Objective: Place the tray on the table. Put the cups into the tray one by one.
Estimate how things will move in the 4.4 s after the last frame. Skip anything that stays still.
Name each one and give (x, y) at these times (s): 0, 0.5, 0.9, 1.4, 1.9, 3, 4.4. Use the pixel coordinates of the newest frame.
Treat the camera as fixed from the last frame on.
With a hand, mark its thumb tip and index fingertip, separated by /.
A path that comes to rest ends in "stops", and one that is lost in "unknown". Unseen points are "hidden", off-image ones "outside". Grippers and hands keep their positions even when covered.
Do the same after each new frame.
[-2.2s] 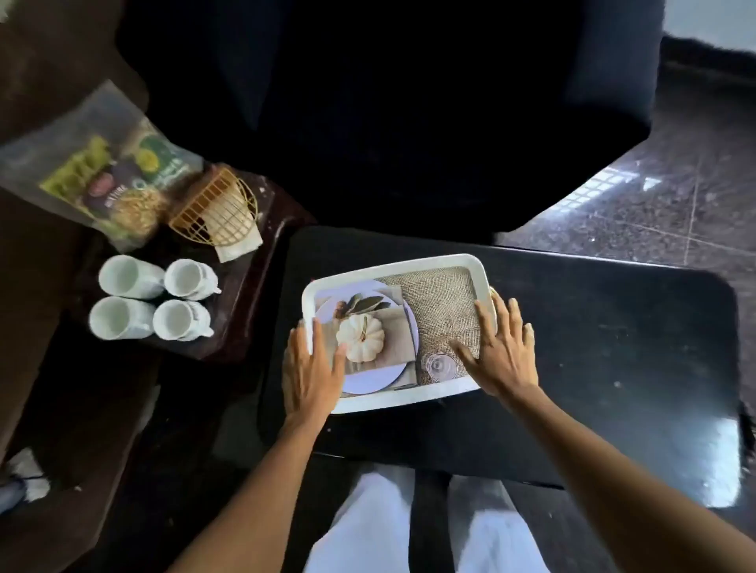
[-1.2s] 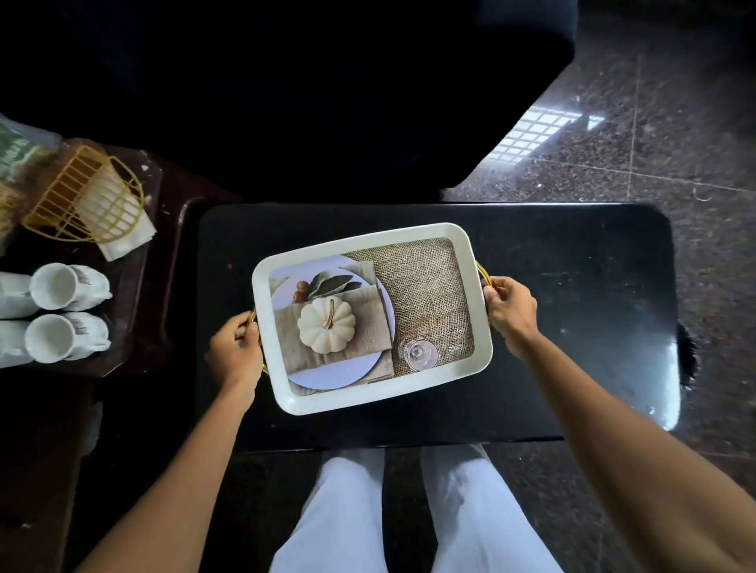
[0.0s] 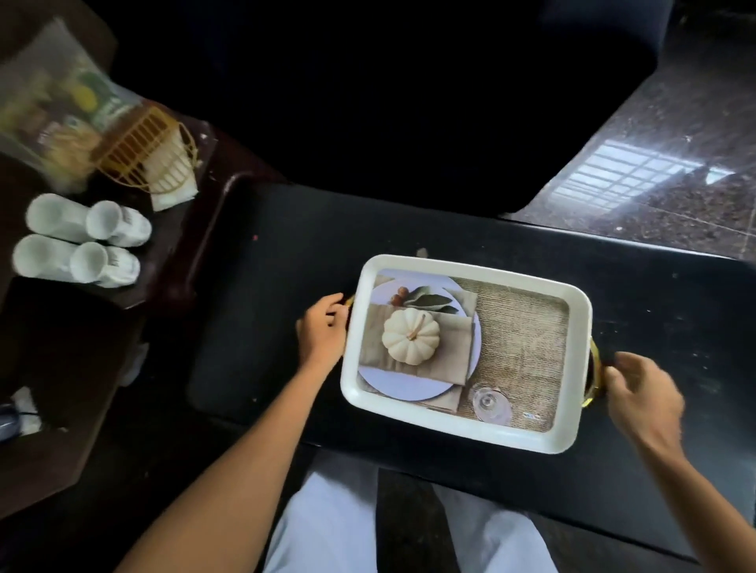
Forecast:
white printed tray with gold handles: (465, 352) (490, 348) stops
small white teacup: (103, 265) (103, 265) (103, 265) (108, 263) (156, 299) (376, 377) (372, 377)
left hand: (339, 310)/(342, 297) (134, 346)/(130, 325) (45, 294)/(46, 280) (52, 285)/(62, 273) (102, 296)/(115, 284) (350, 374)/(357, 364) (71, 286)/(76, 271)
right hand: (610, 371)/(609, 363) (332, 337)/(331, 328) (127, 297)/(127, 288) (115, 280)/(119, 278) (171, 320)/(169, 314) (397, 394)/(396, 385) (163, 289)/(165, 278)

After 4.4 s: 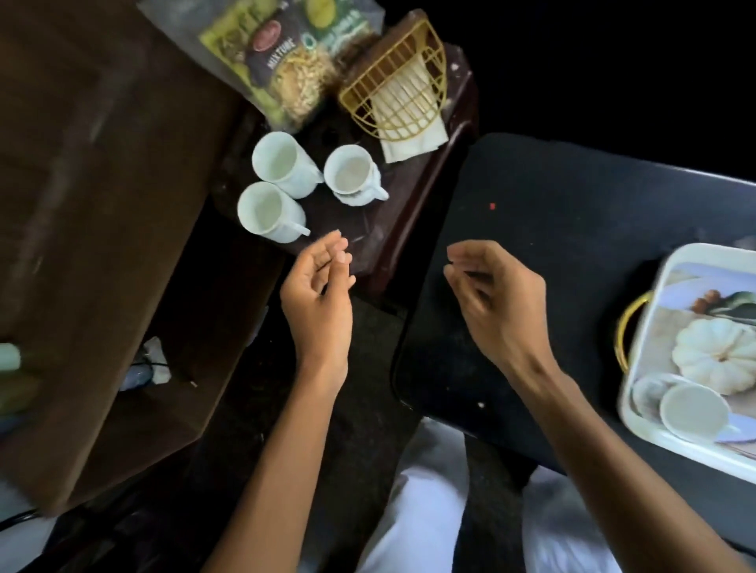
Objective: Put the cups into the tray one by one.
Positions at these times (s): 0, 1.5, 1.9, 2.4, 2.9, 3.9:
small white teacup: (353, 174) (599, 292) (741, 329) (708, 340) (705, 347) (700, 344)
left hand: (337, 254)/(339, 234) (569, 273)/(577, 266) (722, 315)/(715, 304) (690, 322)/(709, 334) (697, 329)/(697, 345) (327, 240)/(347, 227)
right hand: (453, 269)/(452, 253) (649, 324)/(646, 317) outside outside/(750, 348) (753, 365)/(743, 354) (480, 256)/(476, 238)

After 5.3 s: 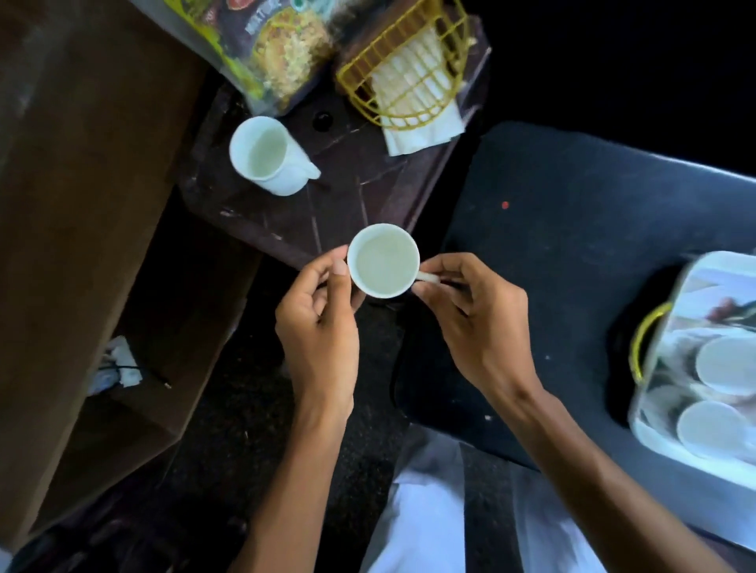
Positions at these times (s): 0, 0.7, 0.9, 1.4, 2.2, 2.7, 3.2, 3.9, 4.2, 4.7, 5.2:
tall white mug: (384, 261) outside outside outside outside stops
tall white mug: (272, 155) (272, 155) (272, 155) (272, 155) (272, 155) (272, 155) (272, 155) (284, 160) (326, 197) (521, 291) outside
left hand: (334, 266)/(350, 250) outside outside outside outside (535, 311)/(554, 296) (219, 204)/(225, 184) (230, 156)/(242, 149) (270, 192)/(287, 187) (489, 283)/(503, 286) outside
right hand: (419, 281)/(421, 268) outside outside outside outside (682, 372)/(680, 349) (363, 225)/(371, 204) (317, 174)/(317, 167) (370, 209)/(363, 199) (579, 318)/(574, 312) outside

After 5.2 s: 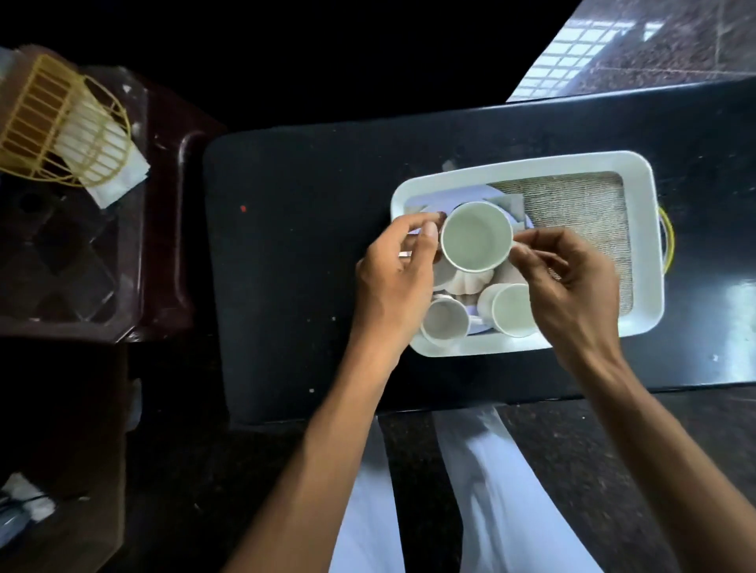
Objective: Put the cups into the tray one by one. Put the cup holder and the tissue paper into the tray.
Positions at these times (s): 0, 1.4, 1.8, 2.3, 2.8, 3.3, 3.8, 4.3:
tall white mug: (476, 236) (505, 253) stops
gold wire holder with wooden base: (61, 121) (61, 121) (61, 121) (61, 121) (78, 106) outside (327, 251) (646, 236)
left hand: (426, 226)/(442, 227) (456, 213)/(460, 233) (291, 248)/(284, 223) (69, 213)/(14, 163) (110, 150)/(35, 61) outside (325, 282)/(290, 209) (686, 209)/(664, 189)
right hand: (513, 246)/(512, 240) (538, 255)/(533, 247) (413, 235)/(408, 221) (168, 245)/(181, 169) (127, 236)/(141, 158) (121, 195)/(152, 152) (355, 281)/(350, 232) (691, 270)/(703, 227)

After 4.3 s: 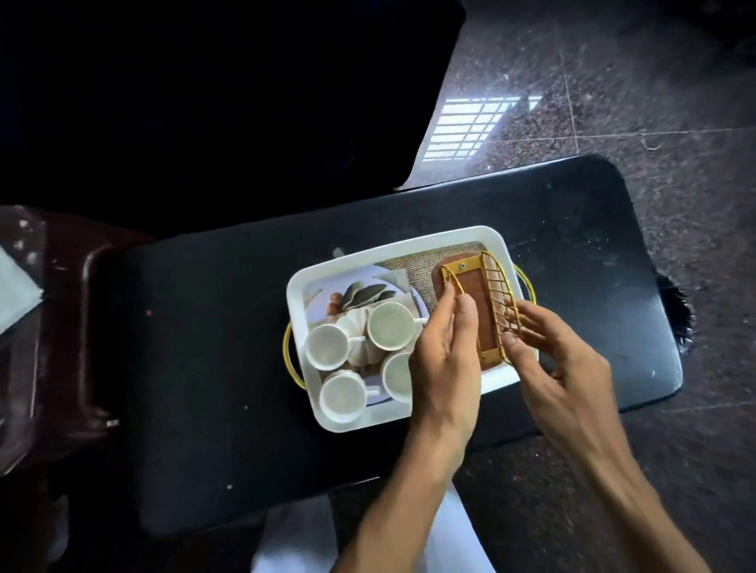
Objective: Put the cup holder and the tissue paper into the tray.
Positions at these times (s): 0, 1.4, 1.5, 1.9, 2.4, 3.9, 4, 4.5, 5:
gold wire holder with wooden base: (478, 307) (474, 331) stops
folded white tissue paper: (14, 293) (14, 293) (14, 293) (14, 293) (14, 293) (217, 332) (259, 324) (487, 305) (488, 331)
left hand: (474, 295)/(469, 274) (384, 317)/(370, 275) (324, 329)/(309, 281) (43, 352)/(23, 317) outside (171, 307)/(155, 285) (216, 301)/(206, 281) (451, 258)/(447, 252) (468, 285)/(471, 285)
right hand: (503, 337)/(504, 301) (403, 330)/(410, 284) (333, 338)/(349, 283) (87, 368)/(127, 285) outside/(6, 262) (254, 343)/(256, 335) (295, 338)/(296, 327) (515, 346)/(520, 329) (500, 375)/(514, 356)

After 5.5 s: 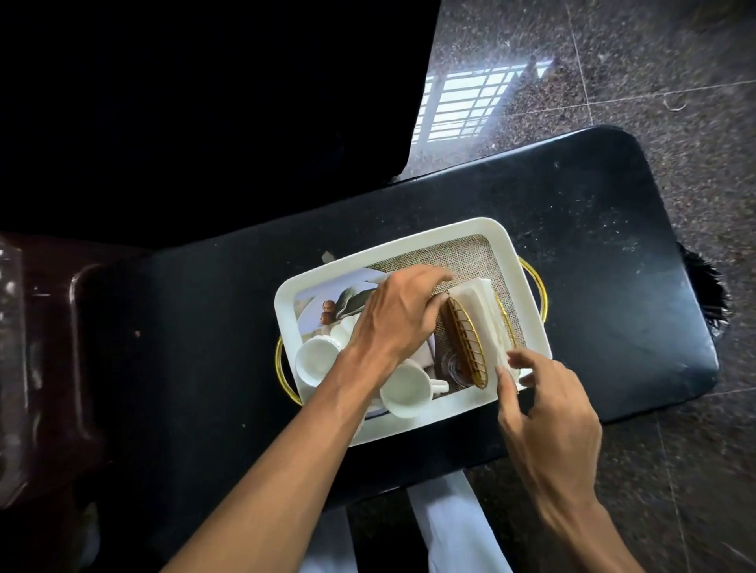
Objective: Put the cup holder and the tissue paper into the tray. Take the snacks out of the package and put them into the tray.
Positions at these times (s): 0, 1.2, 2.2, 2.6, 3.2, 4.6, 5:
clear zip bag of snack packets: hidden outside outside (234, 503) (301, 430) (526, 351) (604, 321)
left hand: (442, 295)/(447, 275) outside outside unknown
right hand: (498, 374)/(512, 357) outside unknown

